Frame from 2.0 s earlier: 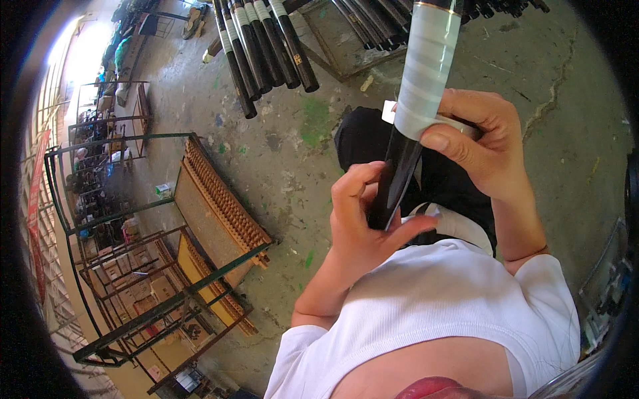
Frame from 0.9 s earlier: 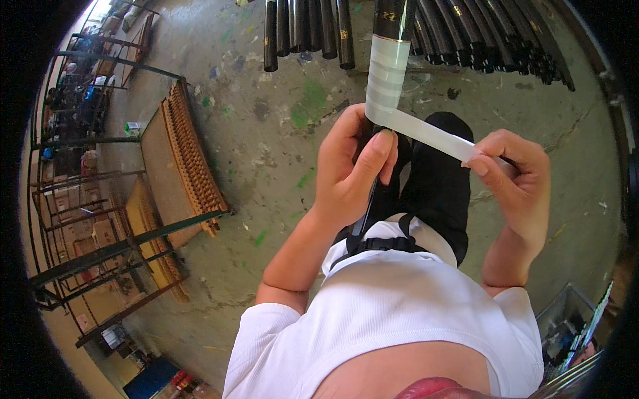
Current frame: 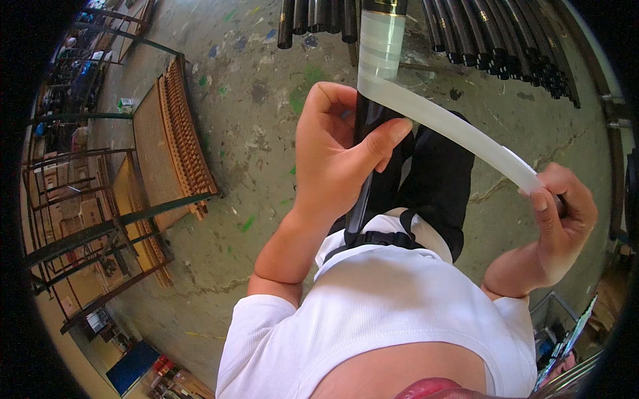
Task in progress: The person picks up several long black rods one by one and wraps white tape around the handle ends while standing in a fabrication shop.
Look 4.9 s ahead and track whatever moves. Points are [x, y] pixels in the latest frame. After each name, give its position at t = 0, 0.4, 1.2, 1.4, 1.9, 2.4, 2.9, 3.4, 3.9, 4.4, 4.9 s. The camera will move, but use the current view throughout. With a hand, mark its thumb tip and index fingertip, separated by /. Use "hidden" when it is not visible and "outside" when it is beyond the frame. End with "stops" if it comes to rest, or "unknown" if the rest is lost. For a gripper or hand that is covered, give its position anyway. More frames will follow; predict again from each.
long black rod with gold markings: [375, 85] [398, 104] [457, 117] [465, 115] [446, 78] [470, 116] [474, 124] [500, 133] [499, 124] [493, 117] [493, 125]
roll of white tape: [534, 186] [530, 175] [523, 178] [515, 172] [494, 154] [480, 151] [468, 146] [465, 137] [473, 134] [487, 141] [483, 148]
left hand: [399, 118]/[374, 97] [392, 145]/[399, 112] [440, 186]/[428, 131] [427, 152]/[425, 127] [435, 160]/[414, 126] [445, 177]/[418, 132] [449, 200]/[421, 139] [446, 204]/[431, 152] [438, 187]/[429, 154] [441, 192]/[416, 135] [435, 191]/[432, 162]
right hand: [527, 194]/[535, 189] [522, 166]/[524, 167] [509, 170]/[507, 174] [504, 165]/[501, 170] [473, 148]/[474, 152] [472, 148]/[469, 147] [456, 148]/[450, 129] [474, 161]/[457, 134] [478, 155]/[458, 129] [474, 146]/[464, 123] [461, 174]/[447, 135]

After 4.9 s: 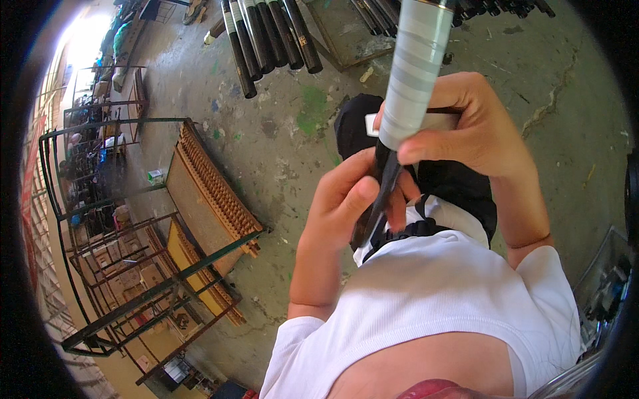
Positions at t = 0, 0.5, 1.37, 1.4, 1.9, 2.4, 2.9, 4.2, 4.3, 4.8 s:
long black rod with gold markings: [407, 100] [406, 107] [389, 98] [389, 96] [302, 36] outside outside stops
roll of white tape: [424, 124] [437, 127] [367, 117] [364, 118] [421, 126] [422, 127] [422, 127] [436, 136] [438, 133] [413, 92]
long black rod with gold markings: hidden hidden hidden hidden hidden hidden hidden outside [328, 0] [302, 66]
left hand: [384, 189]/[394, 155] [386, 196]/[392, 156] [388, 171]/[378, 134] [375, 164]/[386, 133] [331, 93]/[313, 64] [281, 17]/[259, 13] outside outside [336, 0]/outside [349, 88]/[307, 45]
right hand: [405, 163]/[381, 128] [417, 152]/[399, 136] [386, 128]/[373, 123] [391, 120]/[378, 122] [428, 99]/[420, 120] [424, 105]/[417, 119] [421, 106]/[415, 117] [439, 116]/[429, 124] [443, 117]/[428, 116] [428, 120]/[413, 53]

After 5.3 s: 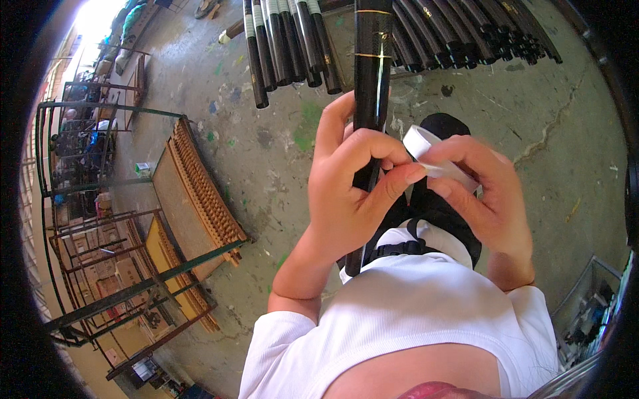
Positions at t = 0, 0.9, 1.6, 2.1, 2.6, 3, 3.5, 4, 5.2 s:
roll of white tape: [439, 158] [454, 157] [467, 159] [473, 163] [477, 163] [477, 165] [476, 163] [481, 172] [464, 163]
long black rod with gold markings: [370, 105] [409, 111] [419, 116] [426, 119] [432, 119] [432, 124] [387, 141] [373, 146] [376, 156]
left hand: [418, 169]/[401, 148] [405, 189]/[389, 144] [412, 194]/[396, 136] [418, 195]/[406, 140] [421, 195]/[410, 140] [418, 201]/[402, 144] [412, 206]/[370, 153] [376, 189]/[372, 166] [365, 197]/[380, 155]
right hand: [437, 185]/[434, 153] [416, 151]/[426, 159] [432, 146]/[436, 160] [438, 149]/[440, 164] [444, 150]/[445, 165] [446, 153]/[446, 168] [470, 159]/[475, 163] [486, 159]/[497, 174] [459, 154]/[478, 170]

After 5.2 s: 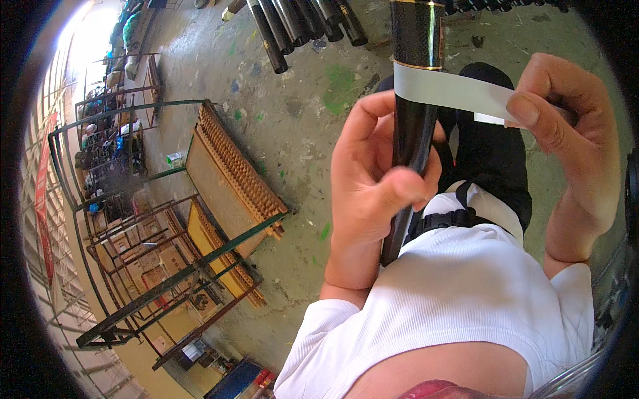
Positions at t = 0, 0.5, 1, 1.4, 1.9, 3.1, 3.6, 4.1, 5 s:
roll of white tape: [519, 116] [511, 114] [500, 116] [469, 108] [441, 99] [491, 91] [511, 93] [496, 85] [492, 91]
long black rod with gold markings: [416, 108] [434, 116] [429, 113] [441, 105] [457, 96] [484, 84] [482, 84] [500, 86] [497, 85]
left hand: [410, 159]/[421, 107] [421, 158]/[431, 119] [434, 169]/[409, 118] [452, 169]/[416, 116] [440, 161]/[429, 117] [474, 176]/[462, 126] [478, 177]/[444, 127] [478, 195]/[456, 132] [454, 178]/[464, 148]
right hand: [513, 103]/[533, 124] [510, 100]/[527, 121] [482, 104]/[505, 118] [462, 104]/[446, 86] [468, 111]/[449, 81] [499, 111]/[474, 78] [504, 107]/[483, 77] [511, 111]/[489, 82] [512, 113]/[485, 84]

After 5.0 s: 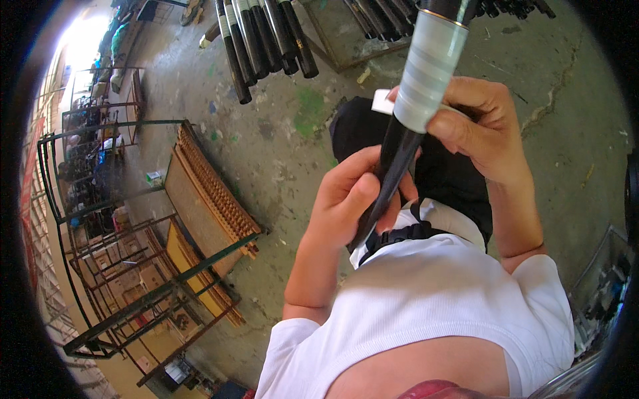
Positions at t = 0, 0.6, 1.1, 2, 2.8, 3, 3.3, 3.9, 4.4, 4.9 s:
roll of white tape: [409, 108] [432, 97] [412, 101] [424, 108] [421, 115] [438, 120] [439, 110] [366, 106] [419, 114] [432, 117]
long black rod with gold markings: [417, 102] [409, 95] [415, 97] [403, 96] [404, 106] [388, 108] [388, 110] [400, 106] [352, 46] [256, 5]
left hand: [376, 190]/[395, 164] [395, 176]/[372, 148] [397, 191]/[390, 153] [410, 171]/[365, 133] [369, 179]/[400, 143] [390, 189]/[374, 132] [387, 193]/[360, 137] [359, 163]/[405, 134] [336, 100]/[347, 72] [266, 21]/[248, 17]
right hand: [428, 126]/[404, 103] [419, 106]/[408, 99] [420, 120]/[402, 104] [404, 129]/[389, 101] [403, 165]/[383, 132] [421, 134]/[412, 124] [425, 101]/[424, 105] [397, 119]/[375, 104] [430, 99]/[419, 111] [438, 103]/[429, 108]

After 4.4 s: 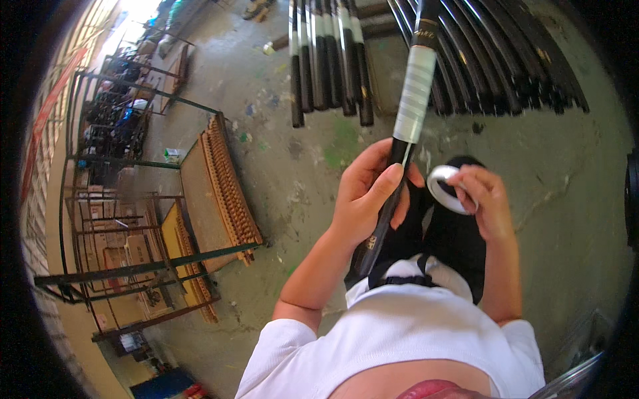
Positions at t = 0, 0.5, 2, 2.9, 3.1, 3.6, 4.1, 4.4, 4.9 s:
roll of white tape: [452, 190] [460, 191] hidden [470, 199] [472, 203] [475, 211] [476, 214] [468, 204] [462, 201]
long black rod with gold markings: [412, 110] [327, 30] stops
long black rod with gold markings: hidden hidden hidden [474, 12] [474, 12] [469, 7] [417, 12] [335, 62] [392, 134]
left hand: [395, 167]/[407, 140] [336, 53]/[319, 42] outside/[460, 381] [503, 66]/[483, 43] [517, 84]/[503, 53] [507, 51]/[485, 32] [468, 82]/[450, 60] [366, 60]/[363, 54] [434, 209]/[414, 162]
right hand: [466, 178]/[453, 186] [469, 179]/[460, 182] [455, 202]/[447, 203] [469, 191]/[463, 190] [473, 194]/[466, 193] [476, 201]/[469, 199] [476, 205]/[469, 205] [476, 203]/[466, 185] [474, 232]/[473, 172]

